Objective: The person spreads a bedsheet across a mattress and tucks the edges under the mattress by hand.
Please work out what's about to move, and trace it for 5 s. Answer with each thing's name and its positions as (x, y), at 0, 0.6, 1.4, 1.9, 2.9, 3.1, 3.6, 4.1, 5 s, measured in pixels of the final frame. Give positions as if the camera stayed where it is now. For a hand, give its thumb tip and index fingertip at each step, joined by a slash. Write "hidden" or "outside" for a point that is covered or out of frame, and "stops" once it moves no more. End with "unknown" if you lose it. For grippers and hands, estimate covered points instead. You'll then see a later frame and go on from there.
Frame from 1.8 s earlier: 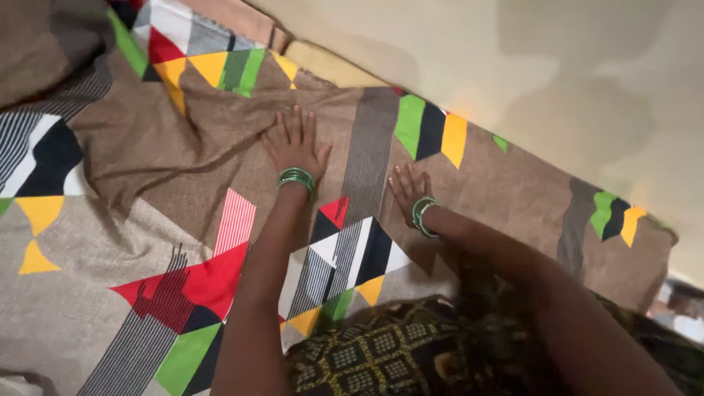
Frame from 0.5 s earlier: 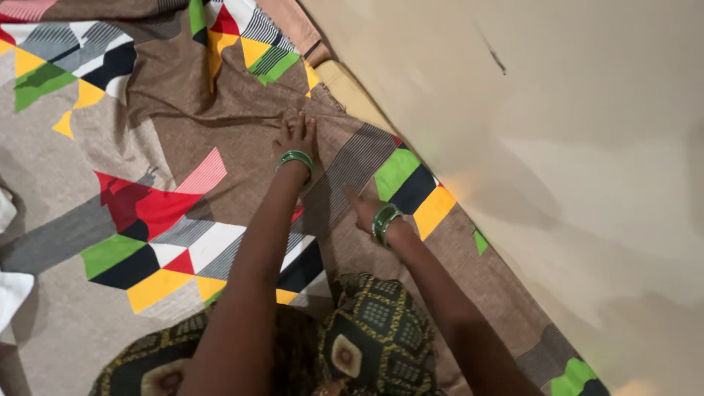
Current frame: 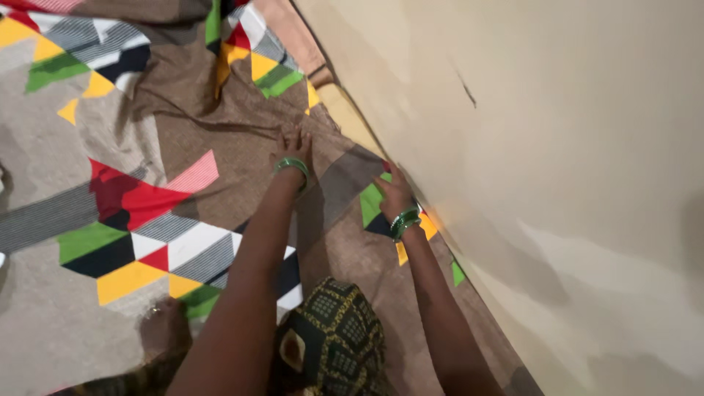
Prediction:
brown geometric-patterned bedsheet: (198, 181) (192, 168) (183, 132) (178, 122) (195, 125) (195, 124) (184, 113) (188, 117) (198, 115)
left hand: (311, 163)/(309, 135) (304, 158)/(302, 131) (284, 96)/(285, 91) (261, 99)/(266, 93) (283, 92)/(265, 91) (278, 90)/(269, 91) (284, 35)/(280, 44) (294, 22)/(299, 32) (326, 75)/(325, 56)
right hand: (387, 198)/(374, 178) (379, 194)/(366, 172) (362, 158)/(358, 153) (345, 186)/(339, 180) (366, 200)/(361, 180) (369, 196)/(363, 173) (390, 177)/(390, 139) (381, 177)/(390, 136) (377, 191)/(389, 150)

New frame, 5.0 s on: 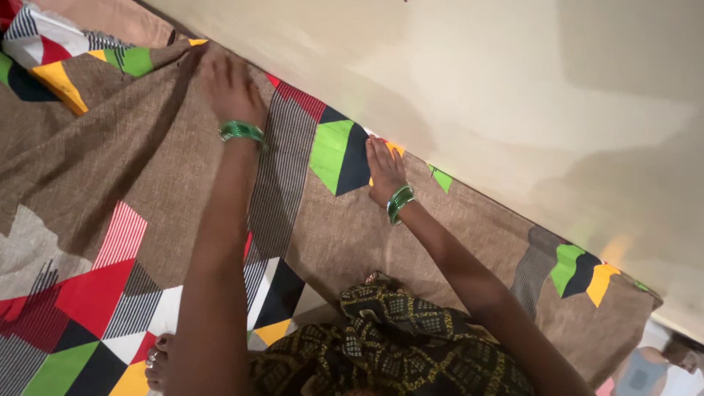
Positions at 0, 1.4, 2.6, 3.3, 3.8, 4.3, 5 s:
brown geometric-patterned bedsheet: (143, 220) (176, 219) (200, 218) (199, 218) (190, 220) (184, 222) (173, 220)
left hand: (253, 84)/(240, 61) (362, 163)/(360, 140) (401, 177)/(401, 151) (400, 184)/(402, 148) (395, 187)/(400, 153) (351, 154)/(343, 120) (355, 157)/(343, 119)
right hand: (377, 186)/(370, 140) (394, 180)/(395, 153) (442, 189)/(448, 163) (396, 181)/(410, 151) (396, 174)/(411, 147) (404, 185)/(412, 150) (370, 177)/(367, 133)

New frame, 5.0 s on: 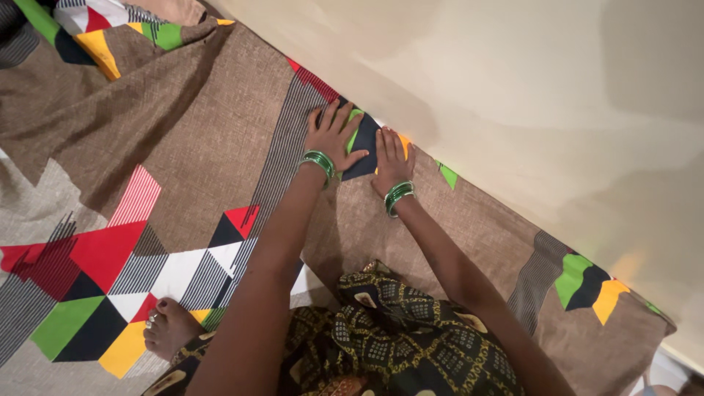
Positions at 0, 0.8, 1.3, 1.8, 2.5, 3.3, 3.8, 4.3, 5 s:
brown geometric-patterned bedsheet: (181, 198) (178, 195) (170, 194) (168, 198) (168, 195) (160, 192) (161, 194) (146, 217) (205, 251)
left hand: (366, 153)/(358, 114) (335, 105)/(323, 83) (306, 98)/(297, 71) (313, 86)/(299, 65) (287, 64)/(268, 34) (258, 57)/(237, 29) (267, 60)/(247, 27) (257, 127)/(249, 93) (183, 121)/(155, 91)
right hand: (380, 174)/(380, 130) (374, 175)/(380, 129) (377, 173)/(382, 129) (379, 175)/(381, 130) (381, 178)/(385, 132) (382, 179)/(389, 134) (387, 178)/(390, 133) (378, 179)/(383, 138) (349, 181)/(331, 160)

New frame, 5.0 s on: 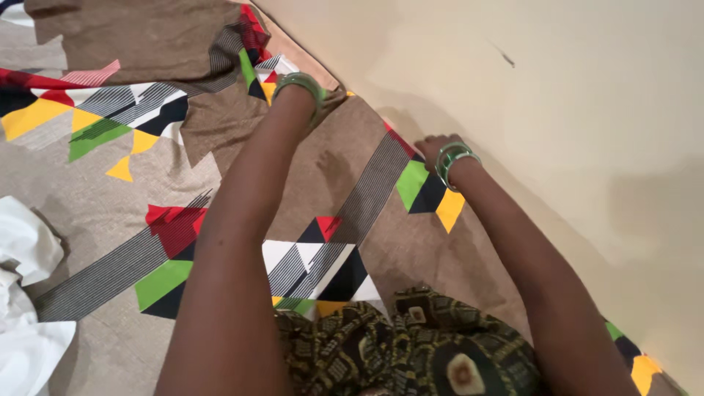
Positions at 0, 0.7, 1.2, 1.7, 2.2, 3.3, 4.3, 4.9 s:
brown geometric-patterned bedsheet: (303, 204) (270, 192) (272, 185) (276, 187) (269, 199) (288, 202) (288, 201) (238, 204)
left hand: (326, 98)/(313, 80) (263, 100)/(247, 96) (265, 89)/(249, 90) (257, 78)/(253, 83) (226, 29)/(235, 39) (273, 66)/(253, 45) (252, 73)/(243, 65) (247, 61)/(241, 57)
right hand: (431, 161)/(419, 146) (364, 176)/(351, 138) (352, 170)/(335, 132) (351, 164)/(336, 134) (356, 182)/(343, 154) (360, 204)/(343, 175) (356, 198)/(341, 167) (340, 216)/(329, 181)

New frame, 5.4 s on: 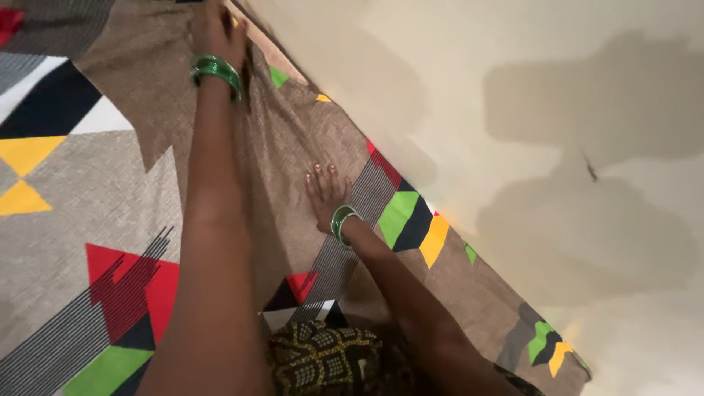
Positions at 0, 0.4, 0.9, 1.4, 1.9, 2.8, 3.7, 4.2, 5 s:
brown geometric-patterned bedsheet: (259, 220) (248, 225) (273, 209) (292, 201) (299, 184) (220, 179) (62, 343) outside outside
left hand: (241, 21)/(226, 8) (278, 66)/(280, 62) (280, 66)/(280, 61) (287, 42)/(287, 25) (287, 48)/(290, 40) (330, 114)/(335, 95) (241, 124)/(243, 110) (106, 180)/(75, 153) (157, 250)/(142, 236)
right hand: (323, 220)/(307, 173) (344, 185)/(341, 141) (354, 184)/(360, 143) (352, 179)/(357, 142) (347, 175)/(358, 133) (347, 168)/(359, 128) (340, 180)/(344, 139) (318, 212)/(270, 177) (291, 355)/(289, 296)

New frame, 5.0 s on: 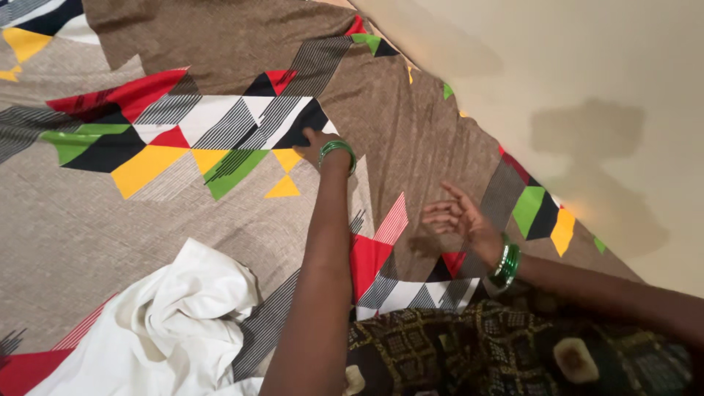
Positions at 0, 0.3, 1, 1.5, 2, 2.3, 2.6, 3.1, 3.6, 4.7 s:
brown geometric-patterned bedsheet: (280, 181) (280, 181) (314, 135) (324, 120) (324, 118) (323, 119) (315, 123) (274, 121) (228, 156) (242, 115)
left hand: (340, 154)/(329, 145) (347, 143)/(344, 138) (367, 152)/(351, 118) (387, 159)/(355, 120) (388, 161)/(356, 122) (386, 162)/(358, 120) (390, 160)/(366, 114) (338, 103)/(320, 76) (243, 101)/(232, 107) (261, 43)/(261, 45)
right hand: (451, 215)/(446, 180) (421, 243)/(409, 195) (445, 89)/(438, 79) (425, 85)/(414, 70) (409, 57)/(396, 49) (433, 24)/(425, 33) (444, 38)/(439, 44) (416, 52)/(420, 14) (280, 54)/(270, 44) outside

